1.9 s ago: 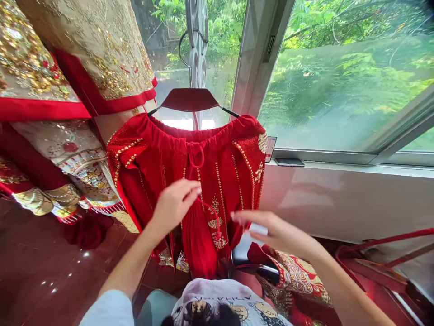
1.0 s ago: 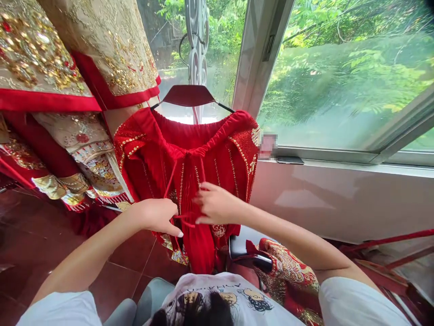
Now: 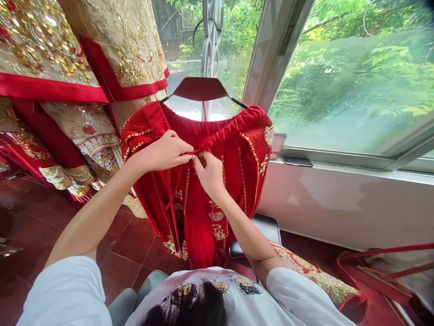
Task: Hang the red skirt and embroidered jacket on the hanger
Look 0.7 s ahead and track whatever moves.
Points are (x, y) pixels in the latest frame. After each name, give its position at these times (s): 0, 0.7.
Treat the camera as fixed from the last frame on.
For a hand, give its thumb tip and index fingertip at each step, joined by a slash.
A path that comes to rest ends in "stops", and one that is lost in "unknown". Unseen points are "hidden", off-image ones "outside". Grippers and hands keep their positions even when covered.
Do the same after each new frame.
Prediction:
left hand: (192, 156)/(182, 162) (183, 166)/(169, 172)
right hand: (192, 157)/(191, 162) (195, 194)/(202, 203)

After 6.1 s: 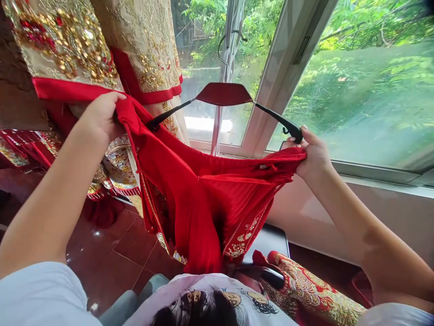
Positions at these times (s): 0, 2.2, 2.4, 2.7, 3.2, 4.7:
red skirt with gold embroidery: (203, 201) (201, 201) (203, 201) (201, 190) (214, 194) (225, 214)
dark clothes hanger: (224, 94) (219, 99) (221, 96) (220, 96) (224, 95) (207, 89)
right hand: (302, 127)/(296, 136) (281, 137)/(281, 140) (286, 133)/(285, 138) (284, 133)/(287, 137) unknown

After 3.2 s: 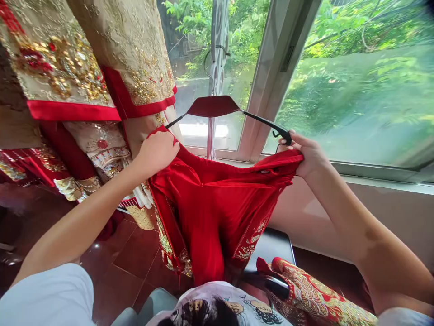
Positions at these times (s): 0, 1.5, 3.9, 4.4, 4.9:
red skirt with gold embroidery: (209, 204) (222, 224) (203, 220) (197, 204) (204, 204)
dark clothes hanger: (213, 106) (196, 101) (204, 109) stops
left hand: (176, 144)/(170, 149) (243, 125)/(237, 133) unknown

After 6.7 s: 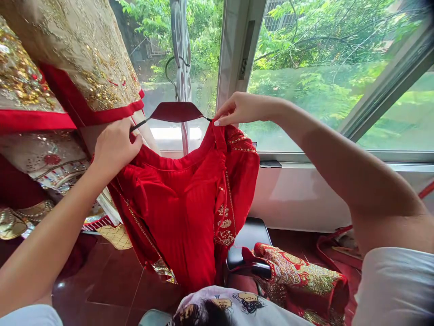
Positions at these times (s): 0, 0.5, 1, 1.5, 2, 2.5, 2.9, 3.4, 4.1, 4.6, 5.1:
red skirt with gold embroidery: (190, 204) (189, 208) (184, 209) (187, 206) (189, 201) (198, 189) (199, 192) (191, 191) (194, 188) stops
dark clothes hanger: (176, 111) (177, 113) (173, 114) (175, 113) (175, 113) (183, 107) stops
left hand: (138, 135)/(133, 127) (113, 147)/(108, 160) (128, 112)/(125, 123) (137, 134)/(137, 120) (139, 131)/(136, 123) (131, 116)/(135, 133) (150, 132)/(147, 132) (178, 189)/(174, 195) (196, 206)/(198, 216) (188, 199)/(190, 199) (195, 212)/(196, 217)
right hand: (217, 118)/(221, 122) (182, 114)/(190, 119) (179, 116)/(185, 120) (221, 132)/(208, 128) (228, 133)/(221, 131) (228, 92)/(232, 104) (216, 110)/(228, 121) (224, 152)/(230, 159) (202, 186)/(206, 196) (190, 197)/(188, 197) (195, 209)/(194, 213)

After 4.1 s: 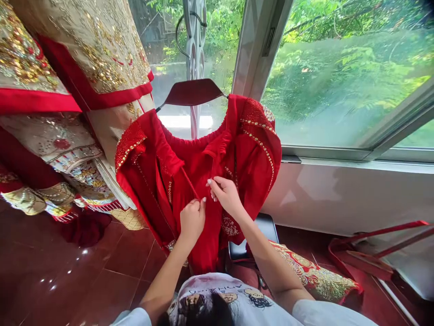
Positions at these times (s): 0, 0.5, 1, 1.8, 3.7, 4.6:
left hand: (201, 199)/(203, 209) (194, 191)/(196, 191) (200, 204)/(201, 209) (204, 203)/(197, 200) unknown
right hand: (209, 180)/(212, 190) (196, 189)/(193, 189) (200, 202)/(199, 206) (201, 188)/(201, 197) (202, 159)/(198, 166) (201, 180)/(200, 179)

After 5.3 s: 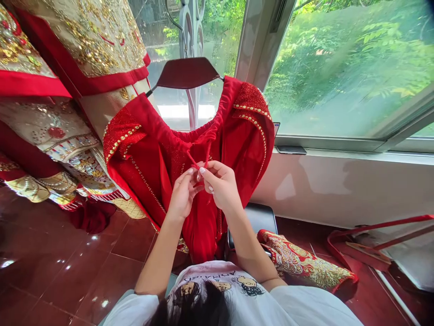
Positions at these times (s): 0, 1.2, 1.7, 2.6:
red skirt with gold embroidery: (192, 163) (194, 167) (194, 164) (180, 161)
left hand: (195, 171)/(200, 171) (185, 163)/(170, 155) (128, 177)/(123, 168) (178, 158)/(178, 166)
right hand: (200, 168)/(199, 169) (191, 172)/(191, 172) (180, 173)/(178, 175) (176, 171)/(175, 174)

